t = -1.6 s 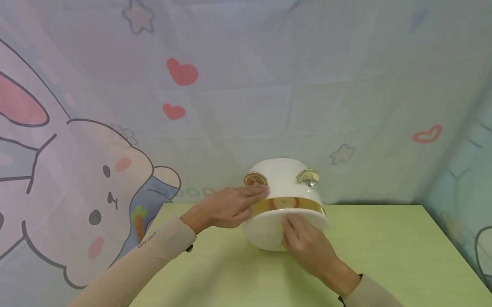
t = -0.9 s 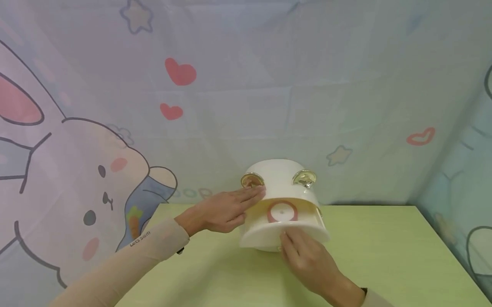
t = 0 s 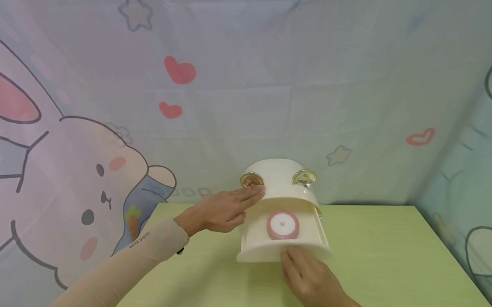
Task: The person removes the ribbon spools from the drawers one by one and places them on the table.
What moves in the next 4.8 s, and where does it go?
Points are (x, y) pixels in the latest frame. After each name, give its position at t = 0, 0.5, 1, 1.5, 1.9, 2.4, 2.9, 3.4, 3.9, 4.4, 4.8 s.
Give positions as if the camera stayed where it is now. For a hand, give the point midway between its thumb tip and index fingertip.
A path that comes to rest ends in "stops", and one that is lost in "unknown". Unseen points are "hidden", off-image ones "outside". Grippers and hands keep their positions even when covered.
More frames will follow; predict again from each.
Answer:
right hand: (281, 249) (282, 252) (281, 256) (285, 260) (293, 249) (296, 216) (285, 218) (276, 227) (273, 226) stops

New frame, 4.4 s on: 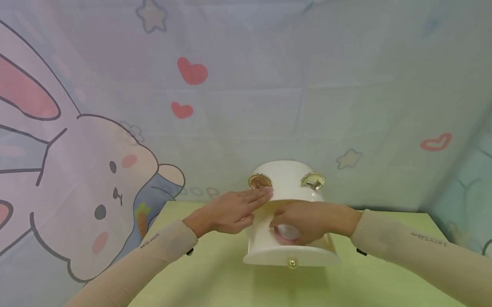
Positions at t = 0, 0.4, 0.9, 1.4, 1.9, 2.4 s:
pink ribbon spool: (288, 231) (288, 231) (289, 232) (294, 229) (302, 227) (314, 223)
right hand: (278, 230) (279, 231) (280, 231) (284, 228) (291, 226) (304, 225)

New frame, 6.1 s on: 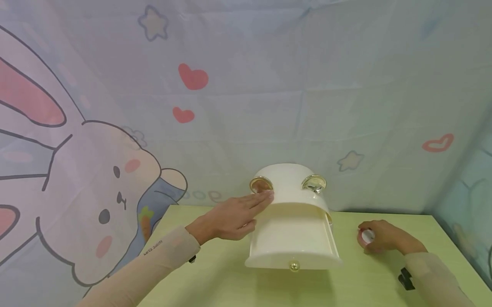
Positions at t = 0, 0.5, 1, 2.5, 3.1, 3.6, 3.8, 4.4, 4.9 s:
right hand: (354, 233) (350, 223) (343, 226) (296, 260) (282, 279) (287, 267) (288, 265) (289, 263) (291, 249)

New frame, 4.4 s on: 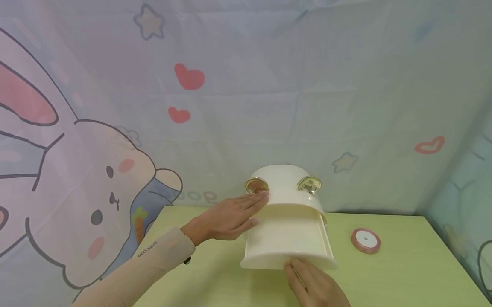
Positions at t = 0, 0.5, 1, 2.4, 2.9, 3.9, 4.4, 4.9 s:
white arched drawer with gold knob: (288, 251) (288, 244) (287, 235) (286, 219) stops
right hand: (284, 264) (286, 250) (282, 238) (280, 219) (280, 216) (279, 217) (282, 232) (281, 235)

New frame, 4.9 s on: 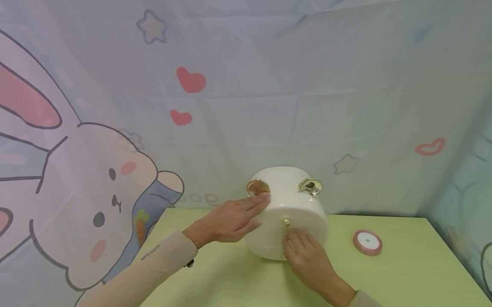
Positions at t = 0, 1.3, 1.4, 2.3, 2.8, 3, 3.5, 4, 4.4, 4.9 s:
white rectangular drawer with gold knob: (286, 240) (286, 240) (286, 239) (287, 245) (288, 252) (289, 255) (290, 260) (292, 266) (292, 271) (292, 271)
right hand: (282, 237) (282, 234) (282, 234) (285, 242) (284, 252) (286, 256) (285, 265) (285, 280) (281, 293) (281, 294)

